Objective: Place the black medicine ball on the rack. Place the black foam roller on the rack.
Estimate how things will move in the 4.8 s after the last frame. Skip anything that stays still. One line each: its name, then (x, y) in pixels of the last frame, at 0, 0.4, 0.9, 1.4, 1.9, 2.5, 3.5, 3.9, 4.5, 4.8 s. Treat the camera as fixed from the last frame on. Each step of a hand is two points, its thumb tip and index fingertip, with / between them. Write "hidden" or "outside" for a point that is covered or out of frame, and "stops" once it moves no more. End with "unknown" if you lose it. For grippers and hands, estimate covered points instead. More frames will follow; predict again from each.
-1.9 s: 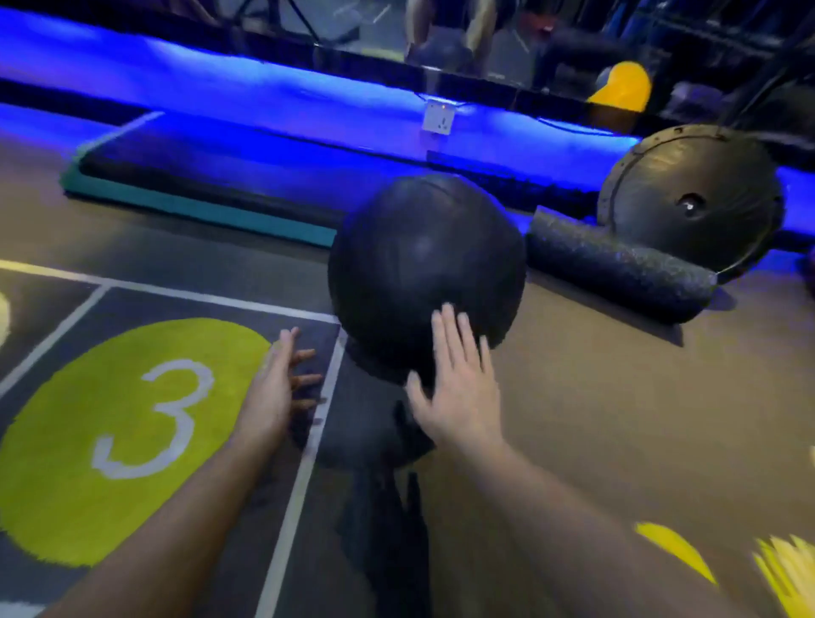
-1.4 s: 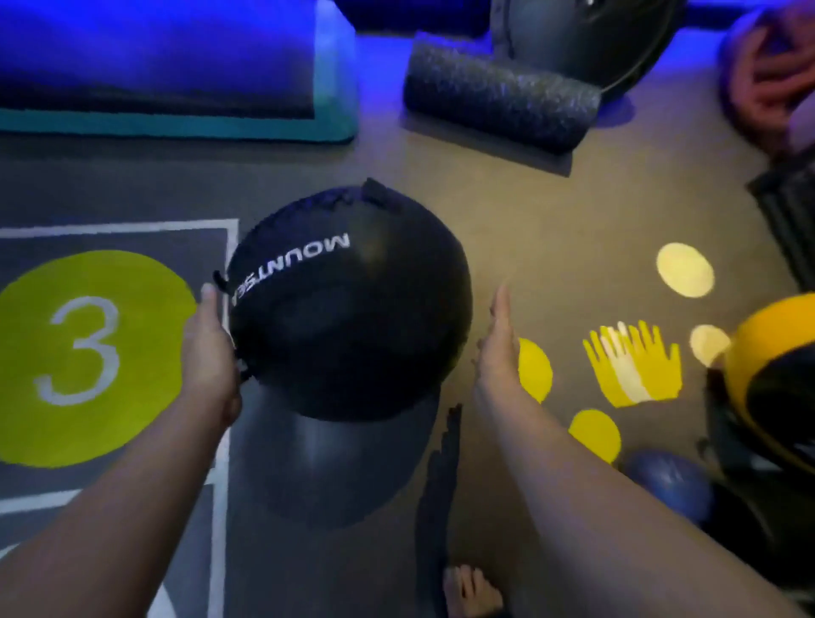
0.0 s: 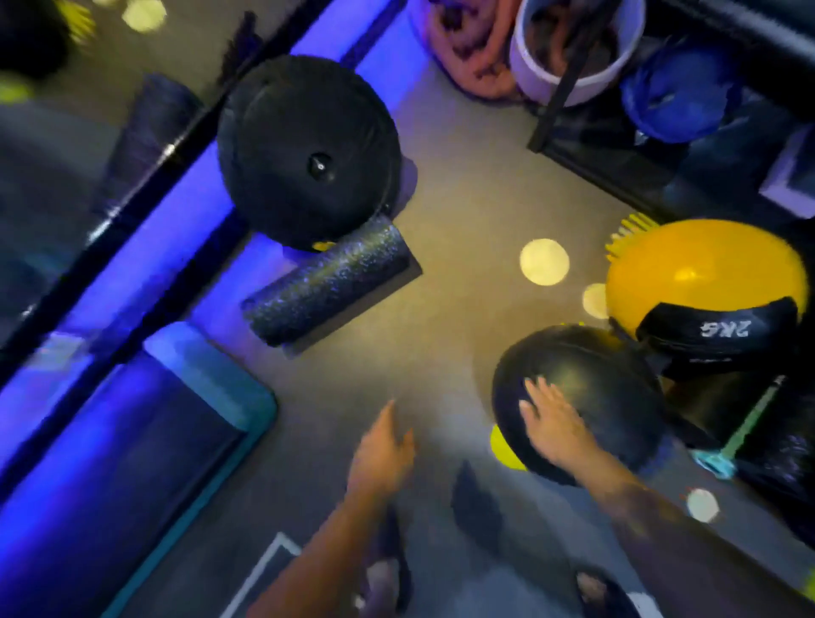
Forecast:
black foam roller with blue speckles: (327, 282) (327, 282) (326, 275) (378, 257) (738, 373) outside outside outside stops
left hand: (415, 432)/(394, 403) (252, 318)/(242, 318) (253, 290)/(248, 310) (278, 206)/(285, 248) (638, 367)/(646, 373) outside outside outside outside outside
right hand: (525, 404)/(533, 381) (389, 293)/(404, 284) (367, 232)/(405, 239) (529, 196)/(528, 234) (724, 397)/(738, 423) outside outside outside outside outside

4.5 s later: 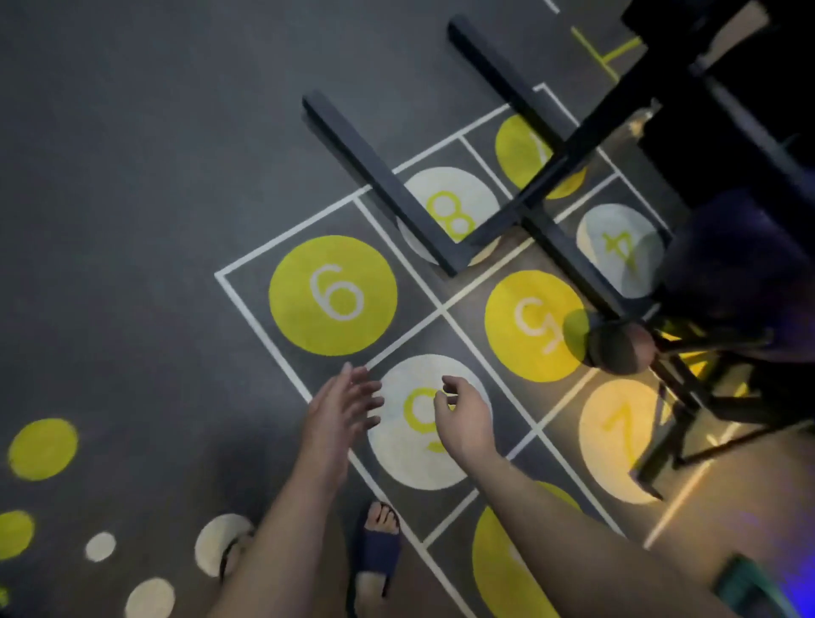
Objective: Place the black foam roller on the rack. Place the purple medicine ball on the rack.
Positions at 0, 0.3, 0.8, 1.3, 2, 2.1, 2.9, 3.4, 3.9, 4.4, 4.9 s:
small purple and black medicine ball: (621, 347) (621, 347) (621, 347) (609, 354) (485, 421) (471, 418) outside outside hidden hidden hidden
left hand: (351, 368)/(369, 375) (428, 327)/(435, 332) (553, 344)/(557, 354) (564, 364)/(565, 374) (492, 377)/(491, 388) (481, 372)/(474, 383) unknown
right hand: (441, 392)/(443, 379) (494, 352)/(491, 347) (611, 387)/(614, 386) (603, 364)/(624, 356) (509, 372)/(506, 385) (497, 367)/(496, 383) unknown

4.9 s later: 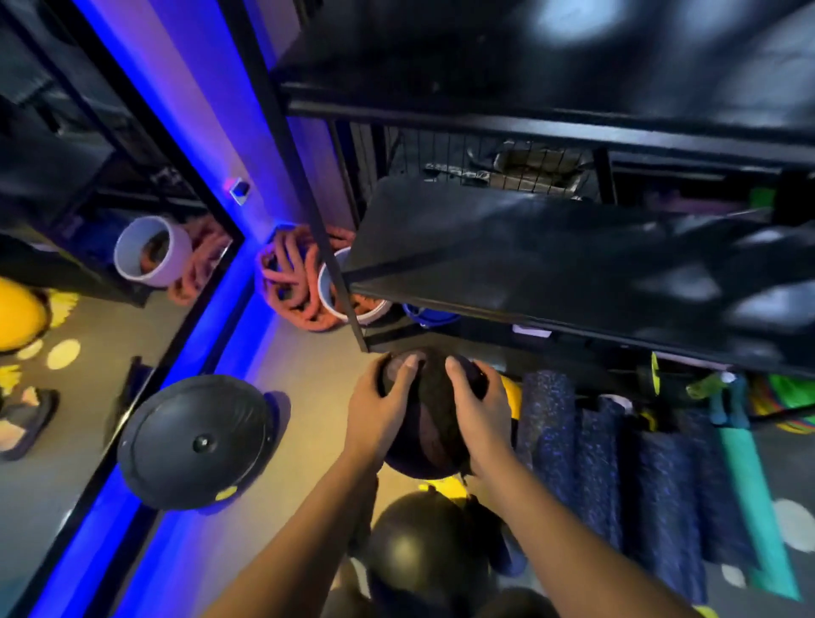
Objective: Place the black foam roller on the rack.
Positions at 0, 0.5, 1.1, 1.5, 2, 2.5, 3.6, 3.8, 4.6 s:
small purple and black medicine ball: (430, 414) (344, 364) (392, 425) stops
black foam roller with blue speckles: (548, 433) (548, 433) (548, 433) (548, 433) (548, 433) (548, 433) (526, 465) (524, 468) (588, 470)
left hand: (414, 359)/(410, 356) (337, 318)/(337, 321) (393, 397)/(392, 402) (399, 412)/(395, 398) (365, 449)/(368, 438) (381, 515)/(384, 527) (479, 456)/(485, 460) (479, 455)/(480, 455) (596, 397)/(590, 414)
right hand: (453, 358)/(471, 358) (359, 316)/(386, 332) (405, 412)/(423, 412) (399, 426)/(417, 422) (431, 471)/(430, 467) (458, 548)/(449, 544) (509, 449)/(579, 450) (521, 438)/(583, 438) (632, 397)/(655, 394)

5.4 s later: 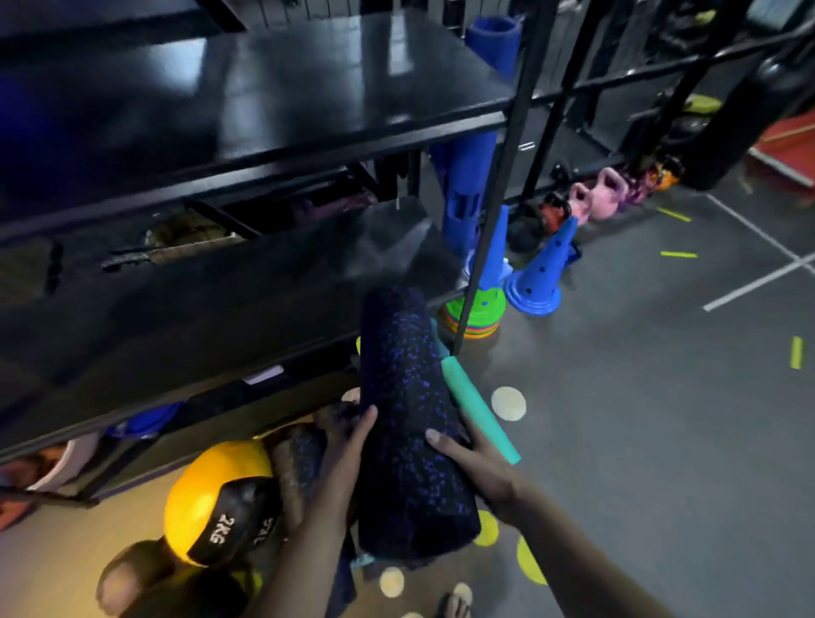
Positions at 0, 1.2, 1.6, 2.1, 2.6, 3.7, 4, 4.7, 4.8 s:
black foam roller with blue speckles: (410, 427) (398, 233) (408, 232) (412, 234) (417, 241) (417, 241) (417, 241) (415, 236) (416, 234)
black foam roller with blue speckles: (421, 455) (421, 455) (421, 455) (421, 455) (421, 455) (382, 447) (349, 348) (388, 273) (387, 268)
left hand: (382, 408)/(384, 424) (437, 237)/(413, 234) (434, 275)/(430, 250) (436, 276)/(428, 249) (422, 315)/(408, 296) (360, 435)/(344, 437) (350, 345)/(326, 346) (433, 320)/(401, 283) (425, 315)/(399, 277)
right hand: (422, 442)/(443, 408) (444, 255)/(446, 242) (454, 274)/(446, 252) (454, 261)/(445, 242) (454, 279)/(449, 245) (370, 415)/(379, 404) (356, 322)/(362, 311) (447, 274)/(438, 246) (453, 273)/(439, 246)

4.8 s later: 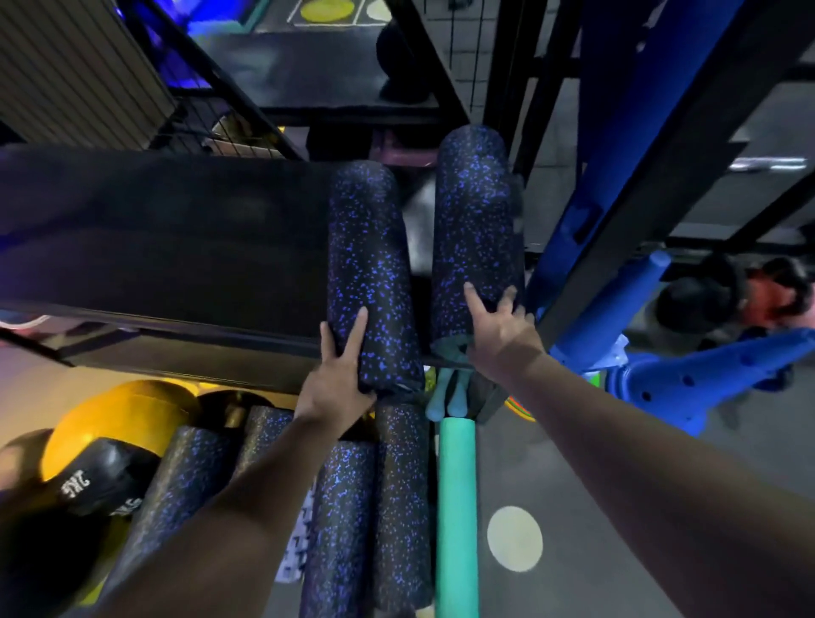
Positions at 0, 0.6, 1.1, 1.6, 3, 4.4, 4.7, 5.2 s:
black foam roller with blue speckles: (476, 240) (476, 236) (480, 256) stops
black foam roller with blue speckles: (372, 278) (396, 234) (206, 235) stops
black foam roller with blue speckles: (261, 440) (261, 440) (261, 440) (218, 490) (133, 460) (372, 245) (282, 249) (282, 249)
left hand: (375, 391)/(358, 307) (371, 335)/(387, 259) (282, 448)/(253, 406) (237, 565)/(204, 521) (132, 532)/(131, 515) (345, 349)/(338, 289) (292, 439)/(281, 407) (319, 546)/(320, 540)
right hand: (471, 341)/(473, 282) (481, 328)/(484, 323) (353, 486)/(370, 441) (235, 511)/(252, 529) (133, 523)/(206, 460) (401, 337)/(404, 312) (391, 446)/(396, 437) (339, 514)/(366, 530)

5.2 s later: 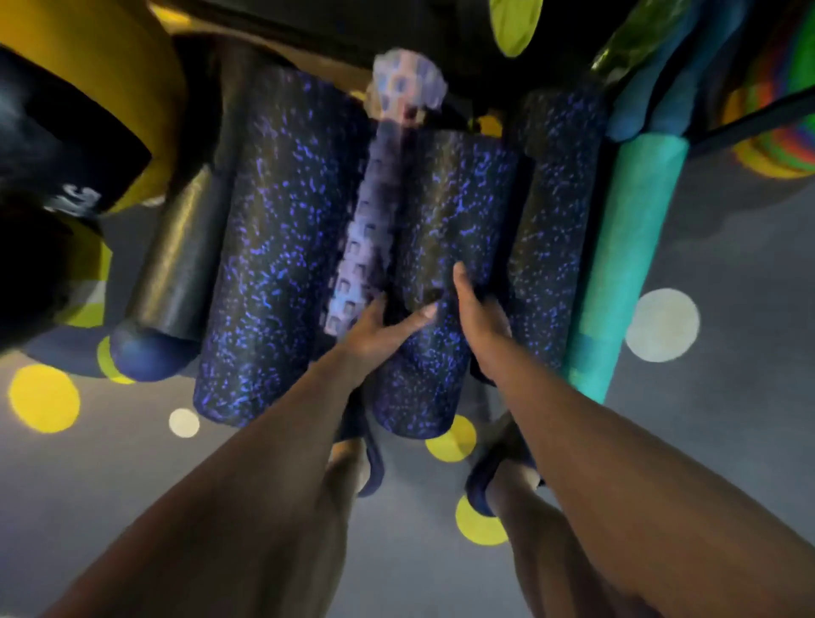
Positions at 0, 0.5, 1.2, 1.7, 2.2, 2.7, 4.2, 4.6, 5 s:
black foam roller with blue speckles: (442, 283) (315, 476) hidden hidden hidden hidden hidden hidden hidden
left hand: (436, 307)/(420, 297) (322, 543)/(347, 492) unknown
right hand: (459, 263)/(479, 293) (401, 444)/(513, 253) unknown

